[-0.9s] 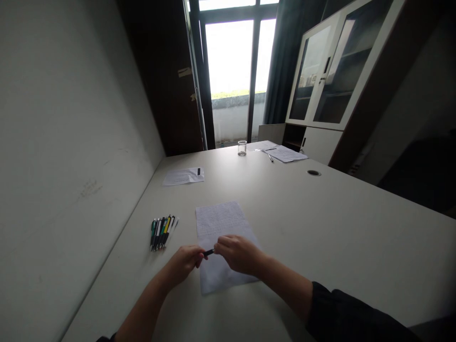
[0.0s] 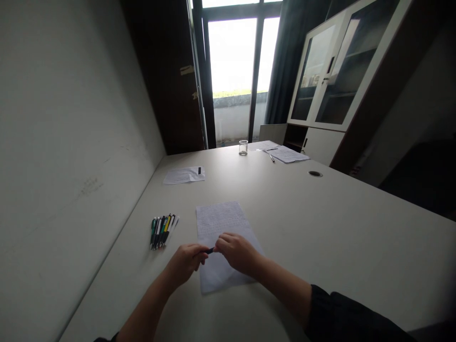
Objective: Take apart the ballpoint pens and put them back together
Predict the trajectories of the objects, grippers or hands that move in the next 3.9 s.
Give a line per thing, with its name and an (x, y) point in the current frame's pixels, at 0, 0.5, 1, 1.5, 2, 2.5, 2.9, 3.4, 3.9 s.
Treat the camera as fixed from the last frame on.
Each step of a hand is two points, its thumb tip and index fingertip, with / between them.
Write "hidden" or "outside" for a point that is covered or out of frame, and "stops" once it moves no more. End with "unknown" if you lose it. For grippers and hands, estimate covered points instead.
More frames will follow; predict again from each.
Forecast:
blue pen barrel: (207, 252) (204, 251) (205, 252) (205, 251) (205, 251) (205, 251) (203, 248) (192, 236) (193, 237)
silver pen tip cone: hidden hidden hidden hidden hidden hidden (215, 241) (212, 245) (209, 250)
black rubber pen grip: (211, 250) (209, 249) (210, 250) (209, 250) (210, 250) (210, 249) (208, 245) (196, 233) (196, 234)
left hand: (206, 254)/(211, 256) (205, 253)/(209, 257) (204, 254)/(209, 256) (204, 253)/(210, 256) (204, 253)/(209, 255) (204, 253)/(209, 254) (202, 252)/(212, 241) (192, 241)/(201, 230) (191, 242)/(197, 231)
right hand: (215, 248)/(220, 253) (214, 251)/(215, 248) (215, 253)/(216, 247) (214, 253)/(214, 248) (215, 247)/(214, 249) (216, 246)/(215, 247) (218, 243)/(215, 241) (216, 243)/(212, 246) (211, 244)/(206, 240)

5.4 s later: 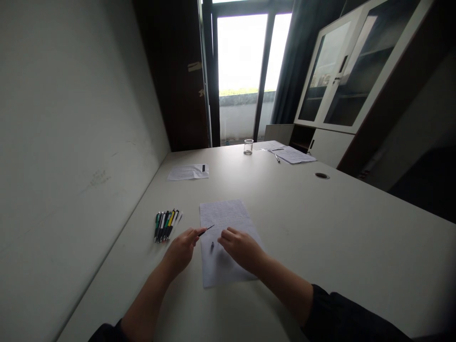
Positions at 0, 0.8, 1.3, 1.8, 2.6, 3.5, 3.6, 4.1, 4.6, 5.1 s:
blue pen barrel: (199, 234) (204, 240) (200, 238) (197, 239) (225, 243) (240, 222) (242, 223) (221, 242) (224, 240) (226, 238)
thin ink refill: (210, 227) (216, 237) (241, 223) (232, 246) stops
black rubber pen grip: (203, 231) (209, 239) (204, 235) (205, 235) (234, 242) (242, 212) (244, 214) (237, 240) (239, 237) (242, 237)
left hand: (194, 239)/(206, 230) (197, 246)/(213, 237) (193, 242)/(208, 233) (201, 242)/(205, 236) (222, 248)/(228, 238) (210, 234)/(214, 227) (210, 234)/(214, 227) (220, 248)/(218, 232) (218, 246)/(222, 240) (215, 242)/(220, 236)
right hand: (224, 243)/(223, 247) (221, 237)/(221, 240) (251, 226)/(249, 226) (241, 255)/(235, 257) (236, 245)/(232, 243) (241, 235)/(238, 233) (241, 234)/(239, 233) (239, 242)/(235, 238) (241, 241)/(236, 237) (244, 240)/(239, 237)

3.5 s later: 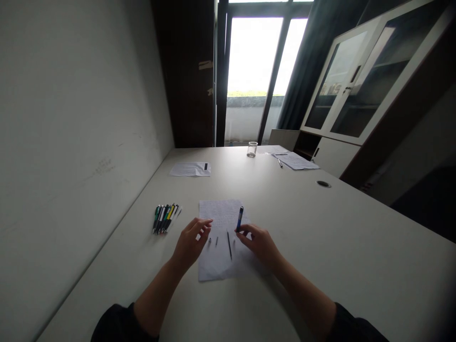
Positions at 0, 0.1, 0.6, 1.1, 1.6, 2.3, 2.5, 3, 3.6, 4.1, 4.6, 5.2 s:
blue pen barrel: (239, 221) (241, 222) (219, 238) (222, 236) (224, 235) (217, 227) (216, 227) (221, 234) (228, 237) (228, 232) stops
black rubber pen grip: (242, 212) (244, 214) (235, 237) (237, 236) (239, 236) (244, 237) (244, 236) hidden hidden (244, 238) stops
left hand: (209, 230)/(214, 223) (209, 230)/(214, 223) (218, 244)/(217, 228) (216, 242)/(220, 236) (213, 238)/(218, 232) (207, 231)/(212, 227) (208, 231)/(212, 226) (213, 236)/(218, 232) (216, 240)/(220, 235) (210, 235)/(214, 231) stops
right hand: (239, 234)/(236, 232) (239, 233)/(237, 231) (237, 240)/(233, 236) (238, 239)/(234, 235) (242, 239)/(237, 235) (246, 241)/(243, 238) (246, 241)/(242, 238) (242, 240)/(239, 231) (243, 240)/(239, 236) (246, 235)/(243, 231) stops

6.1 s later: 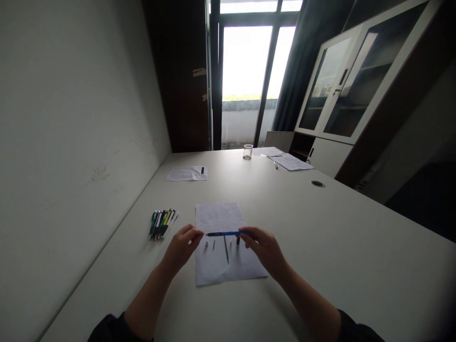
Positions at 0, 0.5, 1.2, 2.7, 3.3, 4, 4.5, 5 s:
blue pen barrel: (225, 234) (258, 225) (246, 241) (251, 254) (227, 247) (218, 243) stops
black rubber pen grip: (238, 240) (238, 240) (238, 240) (238, 240) (237, 241) (236, 241) (235, 240) (228, 244)
left hand: (201, 236)/(204, 236) (194, 237)/(200, 233) (195, 241)/(201, 234) (195, 240)/(200, 232) (214, 254)/(218, 245) (210, 248)/(214, 246) stops
right hand: (242, 236)/(240, 232) (265, 233)/(261, 227) (259, 259)/(249, 257) (255, 257)/(249, 255) (238, 246)/(237, 244) (240, 241)/(238, 241) (242, 240)/(241, 237) (234, 248)/(232, 245)

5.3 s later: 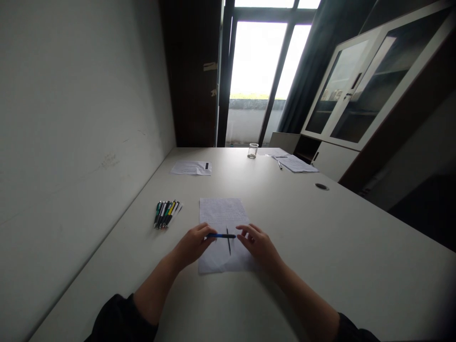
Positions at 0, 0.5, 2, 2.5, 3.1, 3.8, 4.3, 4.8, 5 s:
blue pen barrel: (219, 236) (219, 236) (214, 231) (206, 222) stops
small pen spring: (217, 237) (217, 237) (217, 237) (217, 237) (217, 237) (217, 237) (219, 226) (221, 216) (223, 216)
thin ink refill: (229, 242) (229, 242) (229, 242) (230, 245) (230, 220) (223, 214) (220, 214) stops
black rubber pen grip: (230, 237) (230, 237) (225, 229) (213, 217) stops
left hand: (215, 238)/(218, 238) (214, 239)/(218, 238) (211, 236)/(214, 234) (207, 226)/(209, 224) stops
right hand: (239, 236)/(236, 230) (236, 233)/(234, 234) (235, 230)/(232, 225) (231, 241)/(231, 243) (234, 220)/(232, 220) (232, 212)/(232, 210) (220, 238)/(217, 238) (226, 223)/(222, 221) (229, 218)/(225, 217)

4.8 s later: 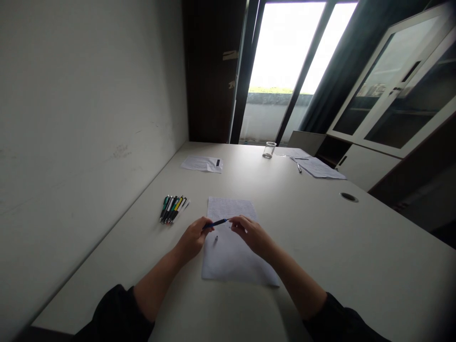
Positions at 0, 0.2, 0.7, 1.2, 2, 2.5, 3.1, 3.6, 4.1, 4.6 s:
silver pen tip cone: (216, 239) (216, 239) (216, 239) (216, 239) (216, 239) (216, 239) (216, 239) (223, 231) (230, 221) (228, 223)
right hand: (233, 227)/(230, 224) (237, 223)/(234, 221) (241, 218)/(241, 218) (238, 220)/(237, 219) (237, 221)/(236, 220) (230, 226)/(231, 224) (229, 226)/(229, 221) (219, 240)/(214, 242) (233, 223)/(231, 222) (230, 225)/(228, 224)

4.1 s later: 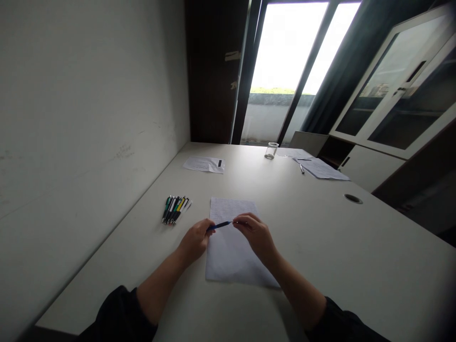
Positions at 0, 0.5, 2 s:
right hand: (236, 224)/(235, 223) (234, 226)/(232, 225) (235, 230)/(237, 237)

